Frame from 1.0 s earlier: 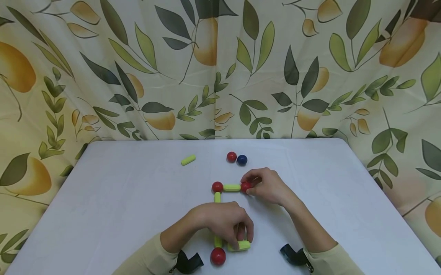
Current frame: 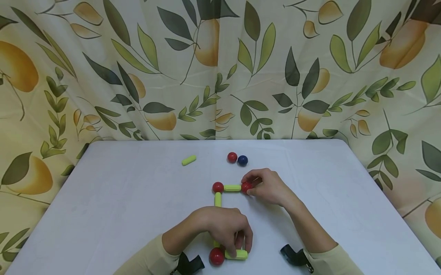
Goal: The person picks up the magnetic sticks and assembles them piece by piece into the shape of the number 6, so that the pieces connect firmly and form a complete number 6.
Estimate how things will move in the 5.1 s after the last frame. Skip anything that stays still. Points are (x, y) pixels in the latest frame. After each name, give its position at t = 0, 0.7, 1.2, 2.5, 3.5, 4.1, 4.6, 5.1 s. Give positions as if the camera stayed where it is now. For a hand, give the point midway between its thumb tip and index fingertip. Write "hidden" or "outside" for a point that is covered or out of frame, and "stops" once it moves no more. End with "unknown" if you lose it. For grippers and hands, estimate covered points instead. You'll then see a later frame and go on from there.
magnetic stick and ball assembly: (218, 201) (218, 202) (218, 203) (217, 218) stops
left hand: (249, 253) (248, 254) (248, 257) (231, 187) (228, 187) stops
right hand: (252, 188) (252, 188) (252, 188) (252, 187) (252, 187) (251, 167) (241, 151) (237, 153)

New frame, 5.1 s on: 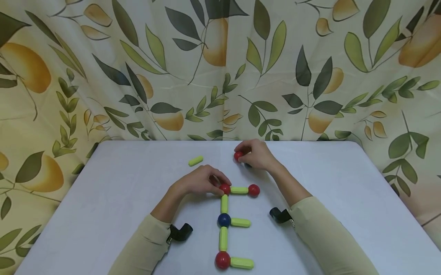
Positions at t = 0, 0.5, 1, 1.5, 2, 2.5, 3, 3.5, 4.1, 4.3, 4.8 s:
red magnetic ball: (238, 157) (241, 158) (242, 180) (247, 199) (255, 216) (257, 222) (257, 223) (256, 221) (255, 218) stops
right hand: (244, 154) (247, 158) (248, 181) (252, 201) (257, 216) (260, 224) (259, 226) (257, 225) (255, 224) stops

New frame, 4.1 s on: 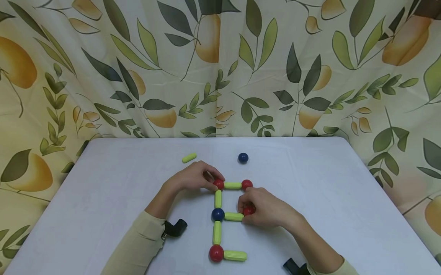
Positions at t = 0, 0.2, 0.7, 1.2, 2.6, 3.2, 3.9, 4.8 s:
left hand: (228, 185) (229, 185) (229, 185) (229, 185) (226, 183) (226, 183) (216, 172) (200, 158)
right hand: (249, 217) (249, 217) (249, 215) (248, 215) (247, 216) (248, 209) (253, 181) (251, 183)

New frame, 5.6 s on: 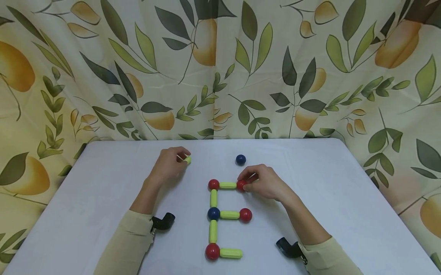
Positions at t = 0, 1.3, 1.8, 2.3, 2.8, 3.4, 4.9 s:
yellow-green magnetic stick: (187, 160) (213, 175) (226, 188) (241, 210) (246, 225) (248, 233) (246, 233)
magnetic stick and ball assembly: (214, 214) (213, 214) (213, 214) (213, 230) (213, 198) (212, 212) (212, 212)
left hand: (196, 159) (223, 170) (236, 182) (251, 203) (256, 219) (257, 227) (256, 229)

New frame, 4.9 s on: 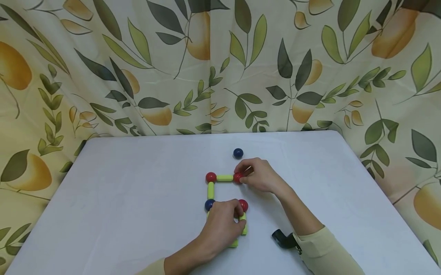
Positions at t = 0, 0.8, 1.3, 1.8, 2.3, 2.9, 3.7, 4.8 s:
blue magnetic ball: (238, 154) (238, 154) (238, 154) (238, 154) (238, 154) (238, 154) (239, 154) (247, 167)
left hand: (252, 219) (235, 190) (222, 174) stops
right hand: (245, 177) (245, 177) (245, 176) (244, 176) (248, 169) (246, 150) (246, 155) (253, 166)

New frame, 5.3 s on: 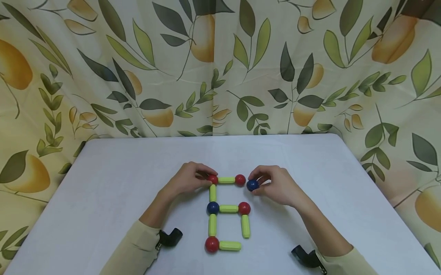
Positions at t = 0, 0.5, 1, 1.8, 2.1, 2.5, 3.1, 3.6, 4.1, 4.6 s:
yellow-green magnetic stick: (230, 246) (230, 246) (230, 246) (230, 246) (230, 246) (230, 246) (230, 246) (230, 246) (230, 246) (229, 231)
red magnetic ball: (244, 209) (244, 209) (244, 209) (244, 209) (244, 209) (244, 209) (244, 209) (244, 208) (243, 207) (242, 198)
yellow-green magnetic stick: (245, 226) (245, 226) (245, 226) (245, 226) (245, 226) (245, 226) (245, 226) (245, 226) (245, 226) (244, 214)
blue magnetic ball: (253, 185) (255, 205) (253, 224) (250, 243) (249, 245) (248, 245) (248, 244) (248, 244) (248, 244) (246, 231)
magnetic stick and ball assembly: (213, 208) (213, 208) (213, 208) (213, 207) (213, 207) (213, 207) (213, 208) (213, 208) (213, 206) (213, 198)
right hand: (258, 186) (260, 207) (258, 226) (255, 245) (253, 247) (252, 247) (252, 217) (250, 209) (250, 207) (249, 198)

